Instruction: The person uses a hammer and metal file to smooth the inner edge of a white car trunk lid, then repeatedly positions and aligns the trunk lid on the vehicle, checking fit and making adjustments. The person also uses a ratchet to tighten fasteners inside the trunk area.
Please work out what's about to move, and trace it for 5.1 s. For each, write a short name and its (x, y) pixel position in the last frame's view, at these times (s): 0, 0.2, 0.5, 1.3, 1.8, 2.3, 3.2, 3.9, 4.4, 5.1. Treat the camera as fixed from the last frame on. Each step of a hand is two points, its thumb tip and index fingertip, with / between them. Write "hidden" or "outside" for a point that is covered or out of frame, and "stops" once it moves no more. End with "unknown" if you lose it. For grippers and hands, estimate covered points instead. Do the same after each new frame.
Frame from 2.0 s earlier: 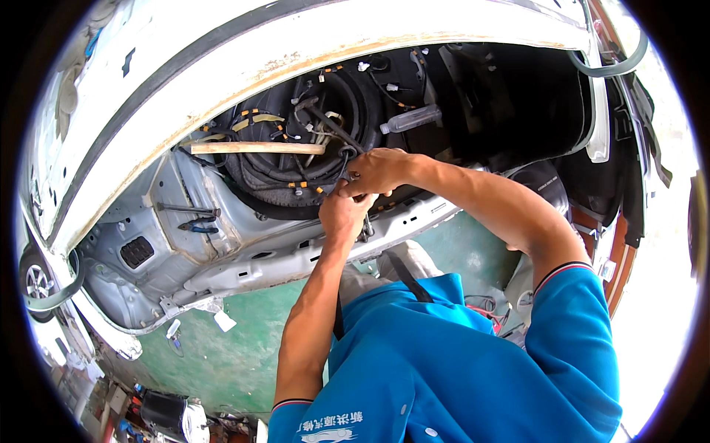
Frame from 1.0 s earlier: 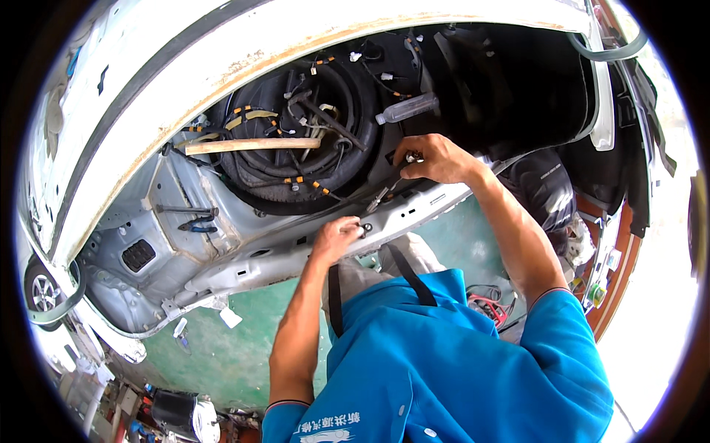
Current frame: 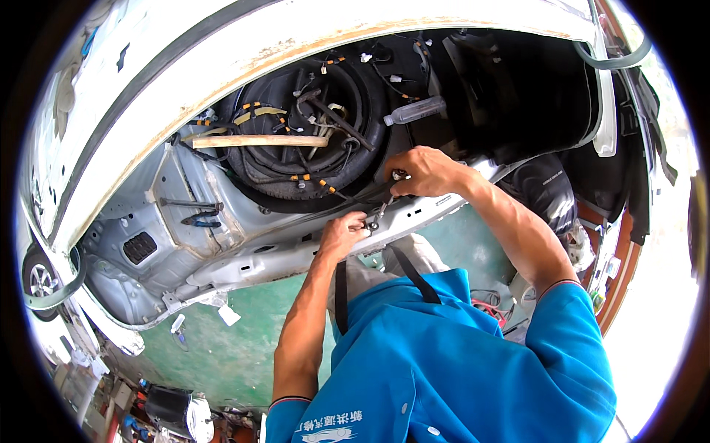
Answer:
metal ratchet wrench with socket extension: (394, 185) (383, 187) (369, 190) (367, 180) (370, 181) (364, 193) (366, 174) (376, 171) stops
left hand: (367, 234)/(364, 216) (368, 234)/(364, 218) (369, 234)/(365, 218) (370, 232)/(366, 217) (370, 232)/(366, 217) (373, 231)/(369, 217) (375, 230)/(371, 216) (383, 187)/(370, 176) (383, 171)/(381, 171) (386, 168)/(385, 159)
right hand: (398, 192)/(392, 178) (387, 195)/(381, 182) (373, 196)/(365, 188) (374, 171)/(360, 173) (378, 187)/(366, 172) (353, 194)/(358, 181) (374, 160)/(370, 154) (388, 177)/(385, 165) (395, 186)/(408, 186) (382, 183)/(389, 195)

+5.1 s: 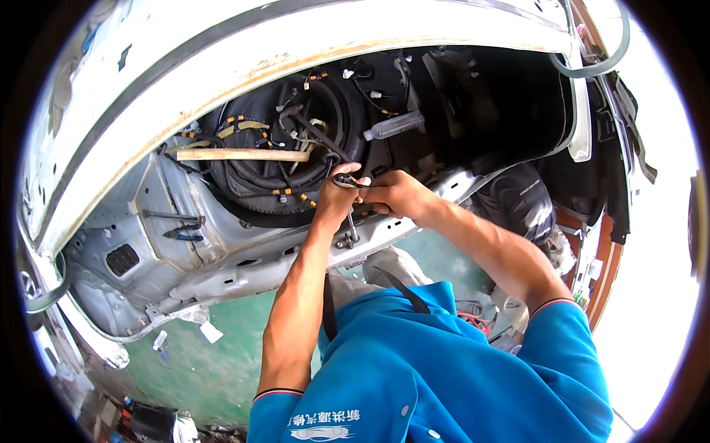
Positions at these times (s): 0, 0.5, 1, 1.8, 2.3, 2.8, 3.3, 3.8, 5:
metal ratchet wrench with socket extension: (353, 183) (337, 188) (327, 189) (326, 194) (317, 205) (331, 198) (322, 205) (351, 179) (350, 186)
left hand: (365, 180)/(363, 172) (346, 186)/(343, 194) (333, 191)/(328, 196) (341, 195)/(339, 183) (334, 192)/(333, 186) (344, 196)/(343, 192) (341, 201)/(344, 193) (360, 175)/(361, 174) (357, 189)/(358, 184)
right hand: (361, 194)/(369, 206) (357, 190)/(366, 196) (347, 177)/(339, 162) (344, 209)/(356, 200) (314, 227)/(319, 235) (350, 212)/(353, 214) (324, 221)/(329, 232) (371, 194)/(377, 198) (374, 192)/(375, 196)

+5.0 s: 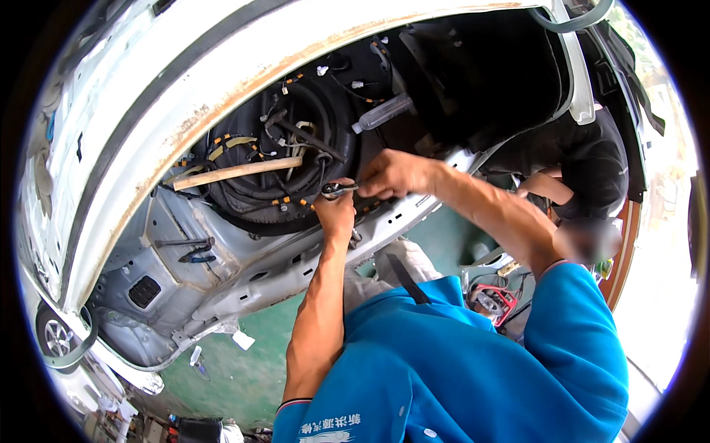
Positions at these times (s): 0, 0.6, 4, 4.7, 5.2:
grey-white car trunk lid: hidden hidden hidden (495, 357) (529, 360)
right hand: (362, 195)/(366, 197) (352, 208)/(357, 214) (573, 247)/(575, 225) (488, 379)/(463, 374) (468, 343)/(449, 333)

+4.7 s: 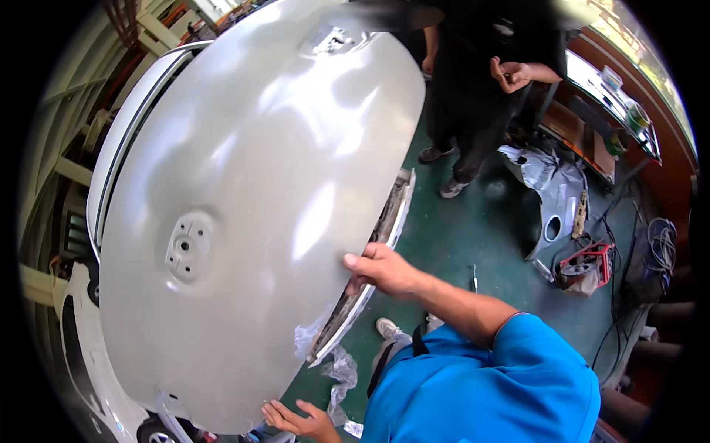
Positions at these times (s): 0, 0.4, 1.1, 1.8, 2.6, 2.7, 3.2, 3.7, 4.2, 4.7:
grey-white car trunk lid: (250, 210) (270, 200) (263, 202) (286, 217) (285, 210) (285, 211) (285, 211) (280, 212) (278, 217) (272, 218)
left hand: (297, 404)/(272, 403) (141, 313)/(115, 304) (129, 291)/(109, 284) (258, 310)/(219, 298) (273, 308)/(240, 294) (270, 310)/(236, 295) (277, 312)/(244, 297) (276, 312)/(241, 296) (278, 316)/(246, 304) (271, 323)/(242, 312)
right hand: (344, 261)/(335, 274) (364, 261)/(366, 270) (411, 194)/(401, 194) (406, 285)/(407, 289) (408, 284)/(410, 289) (409, 285)/(410, 289) (412, 289)/(413, 293) (416, 290)/(417, 293) (447, 294)/(449, 297) (449, 286)/(451, 291)

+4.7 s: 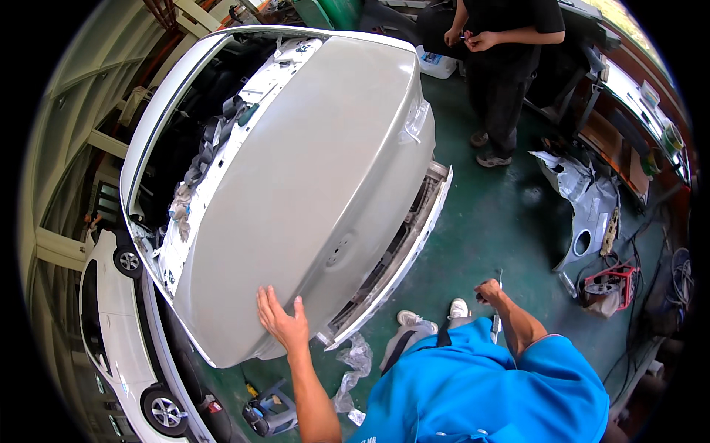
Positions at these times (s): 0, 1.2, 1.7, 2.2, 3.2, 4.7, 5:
grey-white car trunk lid: (311, 199) (321, 187) (339, 141) (346, 129) (346, 129) (338, 134) (346, 140)
left hand: (297, 300)/(270, 287) (303, 297)/(268, 285) (371, 195)/(337, 172) (385, 165)/(355, 127) (380, 175)/(347, 135) (386, 178)/(339, 158) (379, 190)/(338, 159)
right hand: (475, 287)/(476, 293) (407, 219)/(397, 228) (429, 167)/(424, 176) (426, 136)/(419, 151) (424, 143)/(418, 159) (431, 146)/(421, 153) (431, 151)/(421, 164)

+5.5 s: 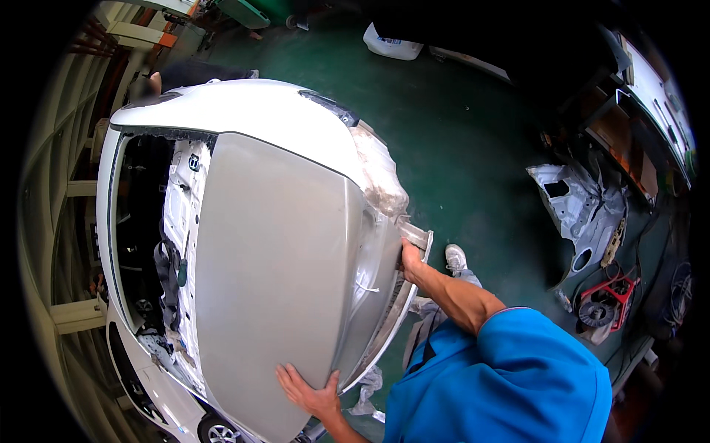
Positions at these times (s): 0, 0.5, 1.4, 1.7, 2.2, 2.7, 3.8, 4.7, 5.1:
grey-white car trunk lid: (291, 282) (294, 277) (306, 278) (282, 303) stops
left hand: (337, 370)/(287, 365) (331, 388)/(286, 383) (317, 411)/(289, 414) (339, 426)/(327, 431) (422, 386)/(421, 385) (404, 390)/(408, 387) (264, 432)/(267, 423) stops
right hand: (403, 236)/(393, 245) (403, 236)/(395, 247) (417, 239)/(411, 252) (462, 258)/(463, 270) (426, 286)/(431, 294) (401, 298)/(404, 301) (374, 389)/(380, 387) (375, 414)/(374, 409) (360, 404)/(366, 400)

